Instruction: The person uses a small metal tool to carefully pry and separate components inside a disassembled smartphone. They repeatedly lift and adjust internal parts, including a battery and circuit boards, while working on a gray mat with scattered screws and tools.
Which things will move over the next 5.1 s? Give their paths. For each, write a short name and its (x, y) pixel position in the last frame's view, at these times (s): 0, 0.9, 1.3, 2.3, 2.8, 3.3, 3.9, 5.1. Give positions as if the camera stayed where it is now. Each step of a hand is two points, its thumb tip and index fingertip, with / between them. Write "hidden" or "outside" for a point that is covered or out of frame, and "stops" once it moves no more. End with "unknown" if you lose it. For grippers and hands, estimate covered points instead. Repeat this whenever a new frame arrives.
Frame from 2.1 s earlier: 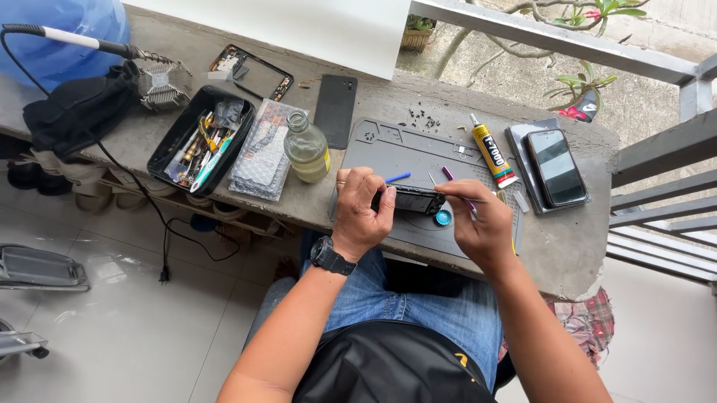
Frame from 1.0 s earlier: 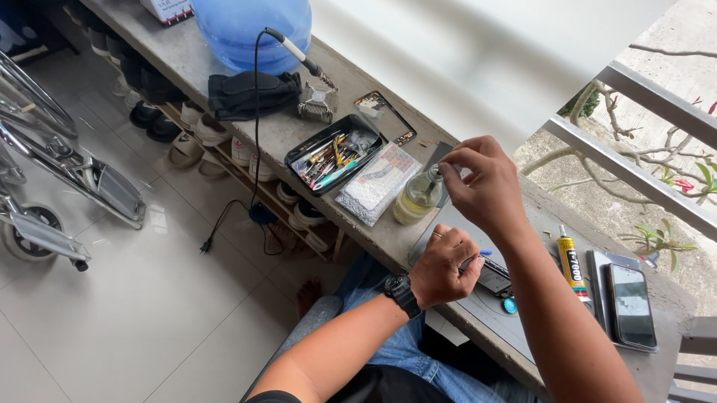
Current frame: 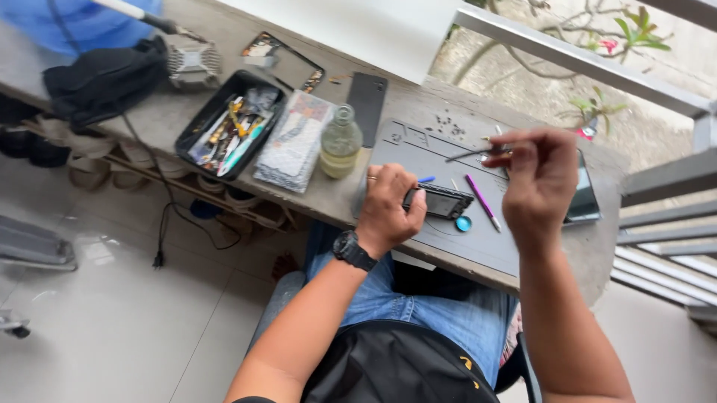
disassembled black smartphone: (431, 199) (439, 209) (435, 206) (436, 206) (437, 206) (437, 206) (436, 207) (443, 216)
thin dark metal tool: (476, 153) (484, 196) (491, 202) (484, 204) (493, 210) (487, 211) (485, 208) (486, 215)
left hand: (422, 191)/(414, 192) (426, 196)/(420, 198) (426, 198)/(421, 200) (422, 203)/(423, 202) (426, 203)/(423, 202) (425, 200)/(423, 202) (426, 204)/(424, 202) (434, 175)/(424, 174)
right hand: (528, 140)/(523, 139) (504, 196)/(501, 194) (476, 198)/(472, 194) (472, 198)/(466, 199) (474, 203)/(471, 202) (473, 204)/(471, 203) (469, 202)/(467, 202) (470, 219)/(465, 218)

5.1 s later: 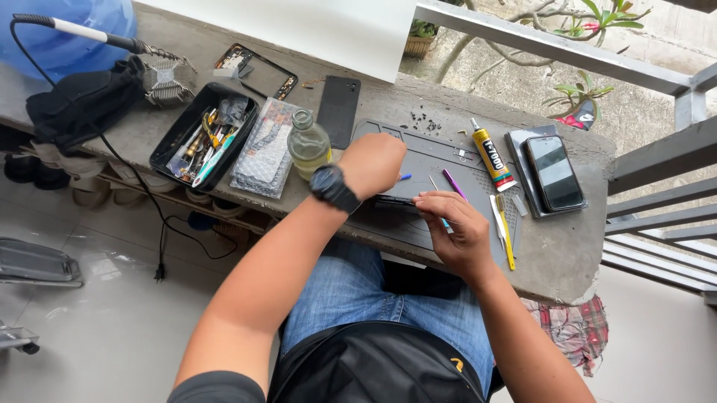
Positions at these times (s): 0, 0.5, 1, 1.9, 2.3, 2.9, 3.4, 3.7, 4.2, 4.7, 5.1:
thin dark metal tool: (436, 201) (439, 204) (445, 203) (456, 197) (453, 197) (449, 197) (443, 196) (449, 198) (362, 84) (311, 95) (301, 119)
blue plastic pry tool: (401, 177) (414, 159) (400, 161) stops
left hand: (400, 167)/(390, 167) (403, 150)/(393, 160) (400, 197)/(406, 193) (402, 200)/(401, 198) (401, 200)/(401, 200) (402, 201)/(401, 201) (402, 202)/(403, 203) (401, 202)/(403, 200) (398, 194)/(401, 190) (394, 193)/(400, 192) (398, 196)/(403, 195)
right hand: (421, 207)/(415, 206) (425, 209)/(419, 208) (429, 206)/(424, 201) (446, 194)/(437, 192) (444, 193)/(434, 191) (442, 196)/(434, 195) (437, 196)/(434, 197) (443, 196)/(434, 197) (371, 75)/(369, 76) (318, 78)/(317, 77) (307, 109)/(302, 100)

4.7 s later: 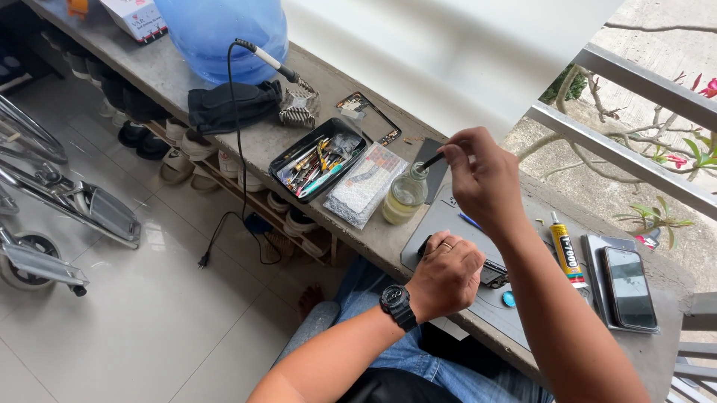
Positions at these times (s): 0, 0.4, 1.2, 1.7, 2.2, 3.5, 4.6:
disassembled black smartphone: (466, 263) (467, 265) (480, 273) (476, 284) (476, 287) (475, 279) (477, 284)
thin dark metal tool: (439, 158) (417, 175) (492, 141) (561, 293) (554, 294) (514, 199) (499, 168)
left hand: (475, 264)/(480, 265) (477, 268)/(481, 269) (485, 280)/(490, 276) (487, 314)/(486, 277) (490, 318)/(485, 280) (494, 311)/(482, 274) (494, 317)/(489, 280)
right hand: (451, 146)/(450, 145) (426, 167)/(423, 158) (520, 119)/(516, 124) (600, 300)/(587, 299) (589, 300)/(576, 297) (527, 191)/(560, 186) (534, 154)/(524, 153)

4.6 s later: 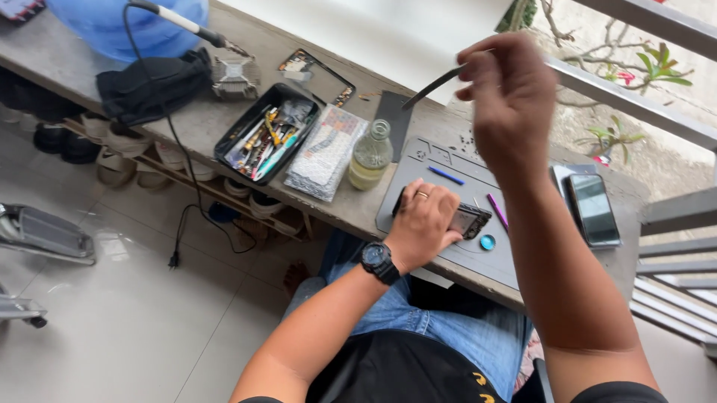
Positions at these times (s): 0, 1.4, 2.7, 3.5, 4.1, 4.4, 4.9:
disassembled black smartphone: (444, 213) (443, 221) (455, 221) (440, 221) (442, 222) (453, 225) (448, 226)
thin dark metal tool: (443, 81) (491, 208) (519, 190) (389, 121) (383, 141) (474, 101) (489, 209)
left hand: (463, 240)/(454, 206) (458, 252)/(452, 214) (460, 245)/(457, 211) (447, 241)/(448, 210) (448, 241)/(451, 210) (449, 247)/(448, 217) (454, 252)/(443, 209)
right hand: (476, 59)/(466, 59) (499, 203)/(497, 202) (536, 184)/(533, 184) (393, 112)/(395, 104) (390, 120)/(388, 124) (519, 78)/(509, 78) (516, 208)/(510, 208)

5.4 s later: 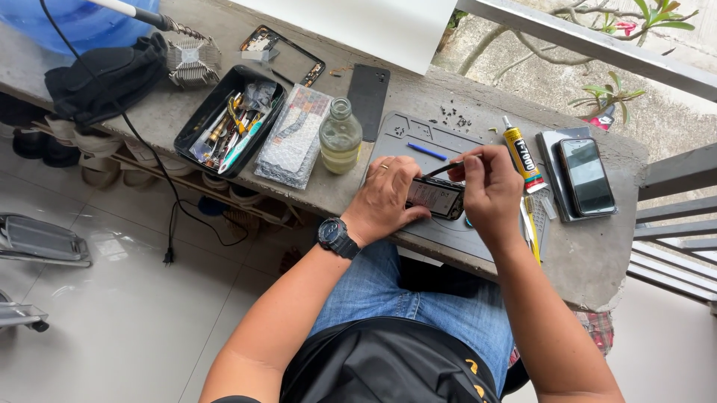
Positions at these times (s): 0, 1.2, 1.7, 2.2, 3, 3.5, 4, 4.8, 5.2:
thin dark metal tool: (447, 169) (484, 156) (364, 71) (334, 111) (465, 147) (470, 180) (455, 177) (458, 177) (457, 113)
right hand: (472, 158)/(466, 160) (508, 154)/(501, 150) (376, 54)/(389, 48) (338, 93)/(337, 97) (494, 133)/(490, 139) (491, 176)/(484, 177) (457, 169)/(458, 170) (458, 173)/(458, 171) (478, 97)/(493, 88)

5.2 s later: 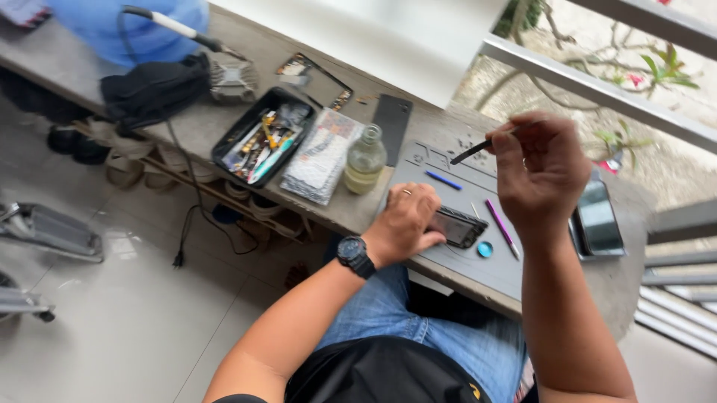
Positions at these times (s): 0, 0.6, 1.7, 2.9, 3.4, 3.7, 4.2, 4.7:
disassembled black smartphone: (441, 221) (436, 220) (439, 231) (436, 234) (435, 230) (432, 229) (428, 229) (434, 232)
thin dark metal tool: (482, 146) (373, 122) (491, 164) (477, 213) (464, 154) (381, 116) (356, 152) (388, 113)
left hand: (443, 243)/(438, 206) (438, 237)/(433, 206) (434, 254)/(435, 217) (440, 257)/(432, 223) (435, 253)/(428, 216) (433, 251)/(426, 213) (428, 251)/(421, 215) (436, 255)/(427, 220)
right hand: (503, 133)/(517, 125) (378, 107)/(375, 107) (512, 156)/(518, 154) (485, 206)/(484, 204) (485, 139)/(499, 127) (399, 97)/(398, 97) (356, 142)/(353, 142) (407, 89)/(406, 91)

